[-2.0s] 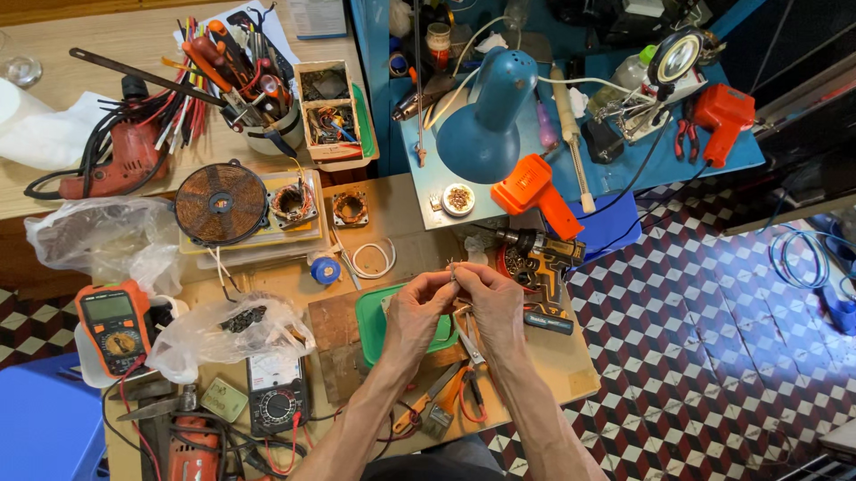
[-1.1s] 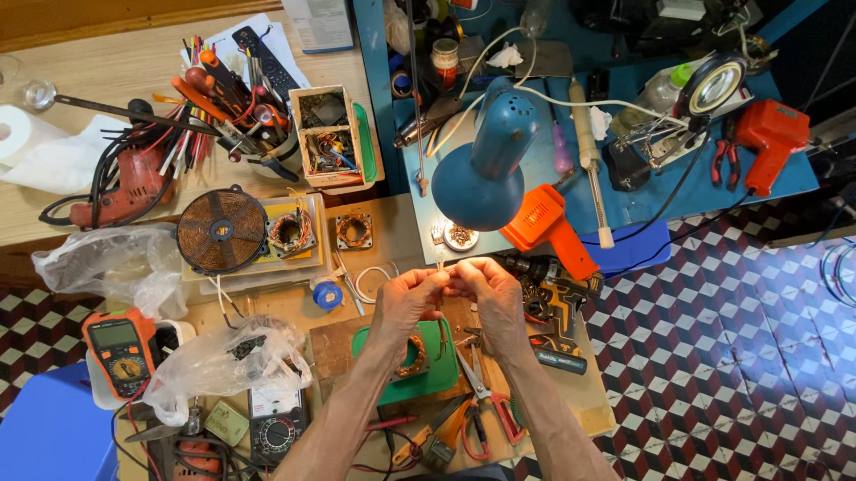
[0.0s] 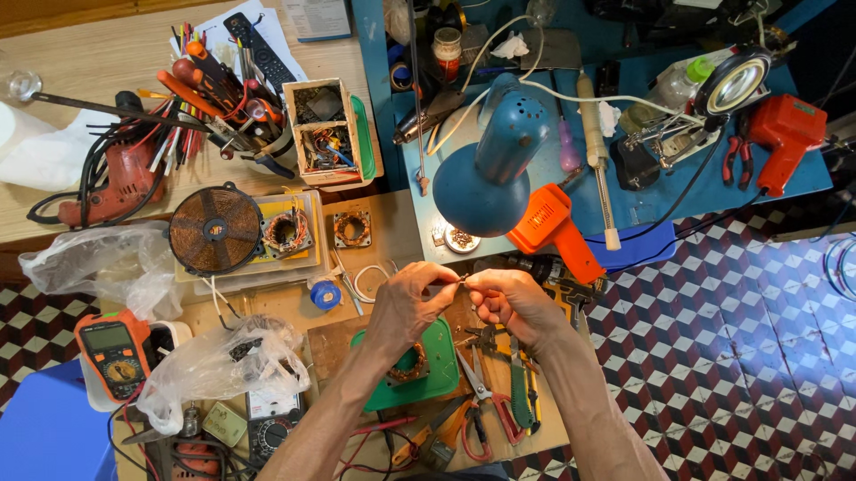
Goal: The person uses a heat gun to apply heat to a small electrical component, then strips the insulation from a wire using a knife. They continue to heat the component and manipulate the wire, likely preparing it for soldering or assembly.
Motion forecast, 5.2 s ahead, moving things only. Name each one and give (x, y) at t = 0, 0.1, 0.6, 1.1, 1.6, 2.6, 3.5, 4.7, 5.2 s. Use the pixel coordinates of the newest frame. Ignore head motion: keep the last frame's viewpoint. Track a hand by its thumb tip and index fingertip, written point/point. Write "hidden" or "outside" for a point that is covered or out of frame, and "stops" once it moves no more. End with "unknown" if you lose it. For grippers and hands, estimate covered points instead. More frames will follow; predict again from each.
orange soldering gun: (551, 226) (551, 226) (547, 222) (554, 317) (531, 315) (533, 317) (544, 324) (541, 320) (540, 318)
thin sleeved wire with small component: (455, 283) (458, 282) (436, 267) (437, 269) (436, 263) (448, 256) (456, 254) (464, 260) (465, 261)
left hand: (453, 287)/(452, 281) (454, 286)/(452, 279) (443, 249)/(447, 257) (442, 253)/(445, 258) (440, 251)/(441, 253) (454, 254)/(454, 257) (462, 251)/(462, 255) (468, 254)/(464, 258) (468, 256)/(465, 261)
right hand: (475, 279)/(471, 283) (482, 276)/(478, 280) (557, 252)/(573, 213) (520, 329)/(521, 330) (502, 336)/(492, 319) (504, 330)/(501, 327) (510, 342)/(509, 329) (500, 327)/(503, 329) (500, 323)/(503, 323)

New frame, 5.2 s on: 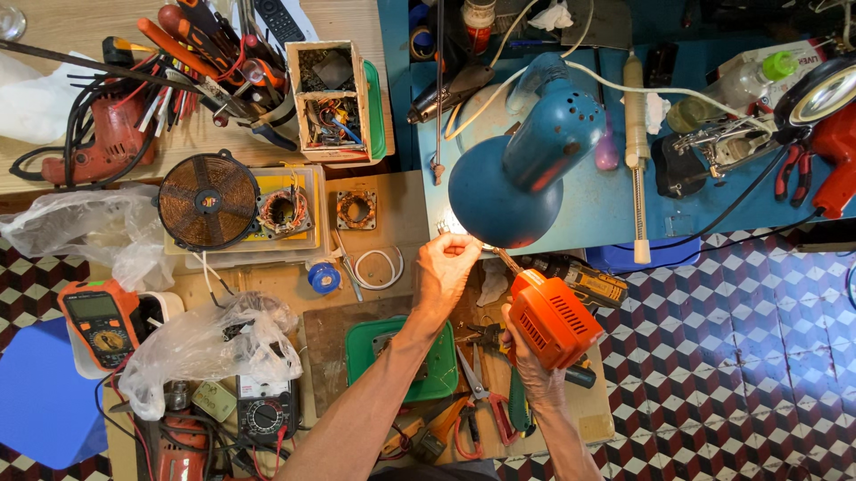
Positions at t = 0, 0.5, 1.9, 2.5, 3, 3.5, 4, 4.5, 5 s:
orange soldering gun: (552, 319) (549, 319) (550, 319) (556, 322) (554, 320) (553, 320) (578, 293) (566, 238) (579, 217)
thin sleeved wire with small component: (475, 246) (473, 246) (474, 247) (475, 246) (474, 245) (473, 245) (462, 249) (456, 259) (470, 263)
left hand: (479, 241)/(475, 245) (477, 241)/(472, 243) (478, 247)/(472, 246) (477, 243)/(474, 245) (476, 244)/(474, 247) (476, 243)/(474, 246) (467, 243)/(466, 245) (458, 262)/(464, 255) (466, 271)/(472, 266)
right hand: (506, 317)/(509, 317) (503, 319)/(507, 318) (502, 317)/(504, 318) (509, 318)/(511, 317) (506, 319)/(506, 325) (508, 319)/(511, 312) (570, 308)/(586, 288) (603, 240)/(591, 205) (572, 257)/(578, 236)

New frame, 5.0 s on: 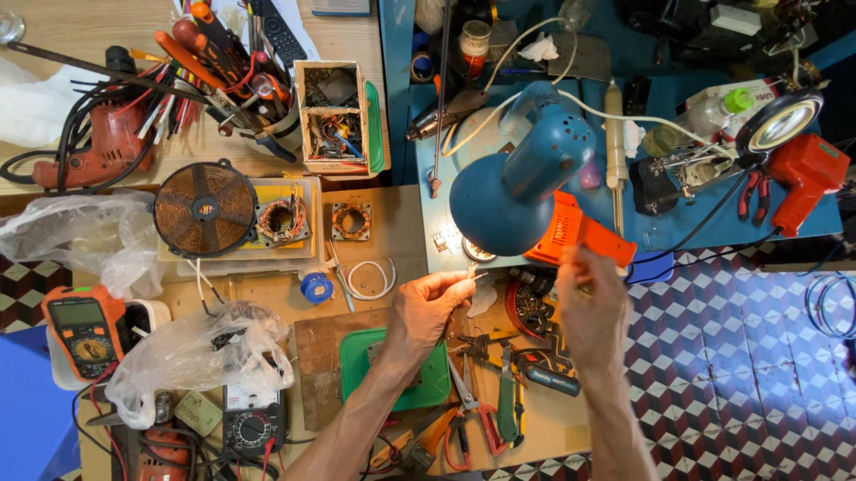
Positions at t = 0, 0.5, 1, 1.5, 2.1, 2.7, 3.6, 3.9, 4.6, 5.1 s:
thin sleeved wire with small component: (471, 278) (476, 283) (477, 283) (482, 281) (478, 287) (480, 285) (480, 285) (482, 283) (484, 280) (459, 256)
left hand: (468, 285)/(472, 280) (472, 291)/(474, 288) (472, 293)/(477, 288) (482, 288)/(485, 286) (478, 282)/(485, 284) (478, 284)/(478, 286) (476, 285)/(473, 286) (475, 281)/(473, 284) (475, 281)/(470, 280) (467, 259)/(462, 259)
right hand: (564, 271)/(569, 252) (489, 286)/(486, 278) (482, 288)/(478, 281) (494, 283)/(490, 279) (509, 290)/(505, 286) (499, 296)/(502, 287) (497, 295)/(487, 297) (498, 300)/(507, 282) (501, 283)/(495, 289) (582, 244)/(585, 206)

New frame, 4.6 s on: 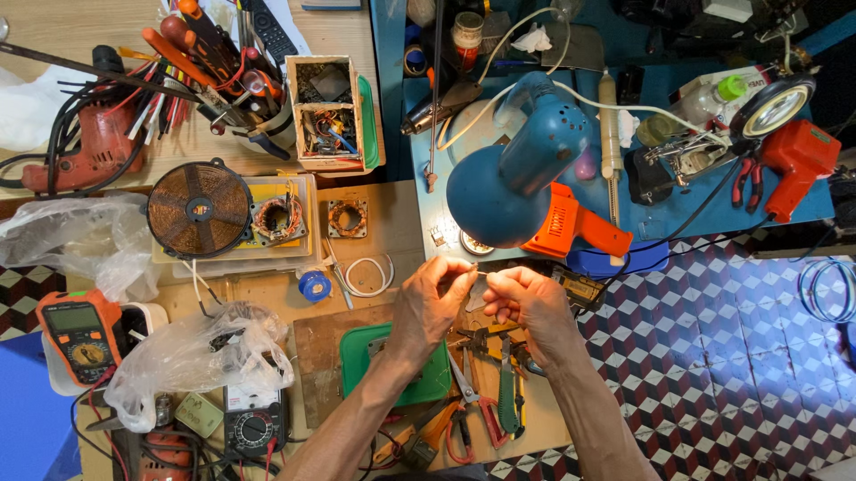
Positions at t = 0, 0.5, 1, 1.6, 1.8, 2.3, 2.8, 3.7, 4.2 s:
orange soldering gun: (568, 223) (558, 221) (608, 288) (551, 307) (548, 306) (537, 312) (548, 313) (539, 312) (535, 314)
thin sleeved wire with small component: (479, 274) (454, 251) (464, 243) (468, 249) (468, 250) (468, 251) (468, 245) stops
left hand: (470, 275)/(465, 274) (461, 253)/(456, 253) (468, 247)/(464, 249) stops
right hand: (496, 276)/(489, 283) (576, 236)/(579, 198) (563, 299)/(559, 300) (508, 317)/(513, 307) (505, 313)/(511, 311) (505, 335)/(504, 318) (509, 327)/(513, 319) (501, 327)/(506, 315) (498, 324)/(502, 321)

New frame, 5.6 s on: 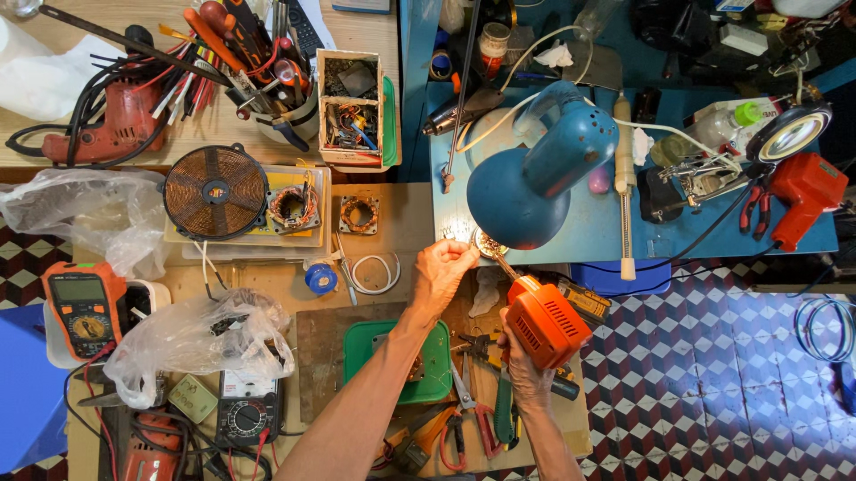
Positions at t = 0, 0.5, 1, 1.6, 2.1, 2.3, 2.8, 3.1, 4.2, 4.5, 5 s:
orange soldering gun: (544, 321) (559, 325) (551, 321) (549, 319) (579, 325) (578, 287) (560, 217) (563, 205) stops
thin sleeved wire with small component: (472, 247) (473, 246) (475, 246) (475, 246) (466, 271) (435, 269) (414, 257) (378, 241) (377, 336) (376, 418) (376, 418)
left hand: (476, 251)/(473, 254) (476, 251)/(475, 255) (477, 251)/(476, 253) (478, 251)/(476, 253) (474, 253)/(474, 257) (437, 247)/(442, 248) (416, 233)/(410, 227) (385, 227)/(376, 217) unknown
right hand: (504, 322)/(505, 326) (514, 330)/(514, 325) (506, 323)/(507, 330) (507, 322)/(511, 322) (549, 325)/(556, 311) (591, 300)/(603, 274) (580, 228)/(581, 187) (582, 291)/(605, 257) (437, 361)/(420, 326) (390, 218)/(378, 199) (394, 233)/(382, 216)

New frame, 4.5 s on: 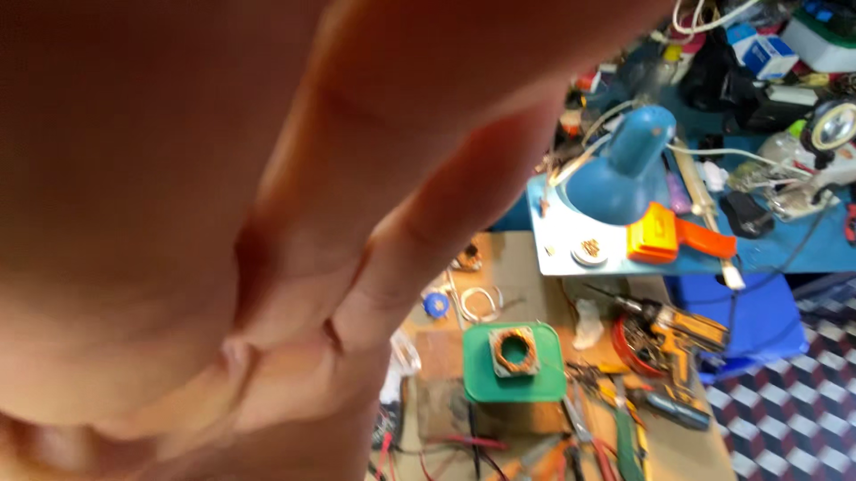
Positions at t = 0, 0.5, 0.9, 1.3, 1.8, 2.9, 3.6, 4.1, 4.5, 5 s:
thin sleeved wire with small component: (492, 313) (492, 313) (492, 313) (492, 313) (466, 297) (530, 261) (535, 259) (530, 269) (533, 276) (534, 281)
left hand: (345, 170)/(378, 112) (374, 167)/(405, 108) (406, 278)/(438, 220) (440, 280)/(446, 282) (459, 326)/(453, 318) (509, 291)/(511, 298) (514, 296)/(516, 298) (514, 305)/(517, 306) (520, 311)/(523, 313) (527, 310)/(529, 313)
right hand: (487, 208)/(477, 207) (488, 219)/(479, 216) (580, 334)/(563, 321) (545, 381)/(535, 383) (536, 378)/(529, 389) (523, 288)/(517, 282) (527, 288)/(520, 288) (525, 295)/(523, 293) (529, 302)/(524, 298) (538, 300)/(531, 297)

